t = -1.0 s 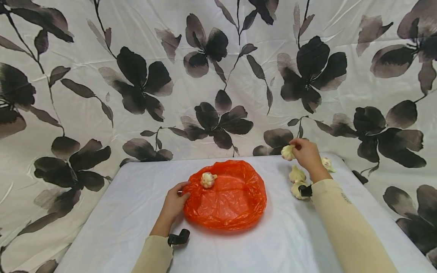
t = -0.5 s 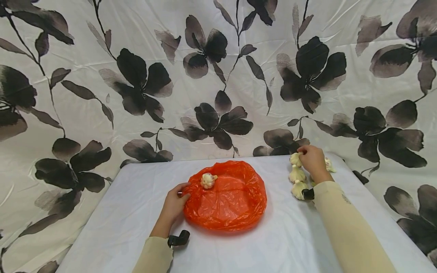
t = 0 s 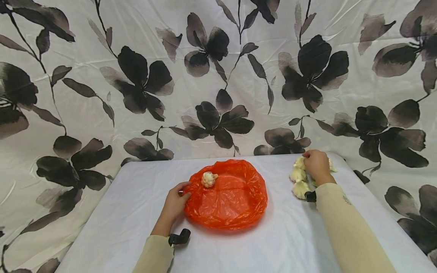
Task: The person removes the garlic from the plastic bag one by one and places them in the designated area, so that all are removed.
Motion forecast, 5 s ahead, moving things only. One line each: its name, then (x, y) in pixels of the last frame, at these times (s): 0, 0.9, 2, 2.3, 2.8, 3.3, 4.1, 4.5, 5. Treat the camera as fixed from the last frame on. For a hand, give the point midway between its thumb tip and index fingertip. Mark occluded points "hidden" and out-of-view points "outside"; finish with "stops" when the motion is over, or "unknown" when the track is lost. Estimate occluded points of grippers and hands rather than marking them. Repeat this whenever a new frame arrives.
right hand: (298, 156) (297, 157) (267, 151) (255, 152) (237, 157) (222, 163) (207, 172) (204, 176) (203, 179)

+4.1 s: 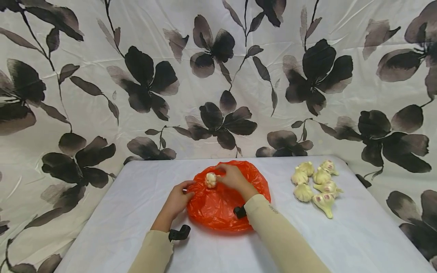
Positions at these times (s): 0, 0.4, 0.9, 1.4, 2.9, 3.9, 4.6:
white garlic bulb with purple streaks: (211, 180) (212, 180) (211, 181) (211, 180) (224, 168) (244, 162) (266, 154)
right hand: (209, 172) (206, 176) (205, 179) (206, 178) (220, 164) (236, 161) (257, 152)

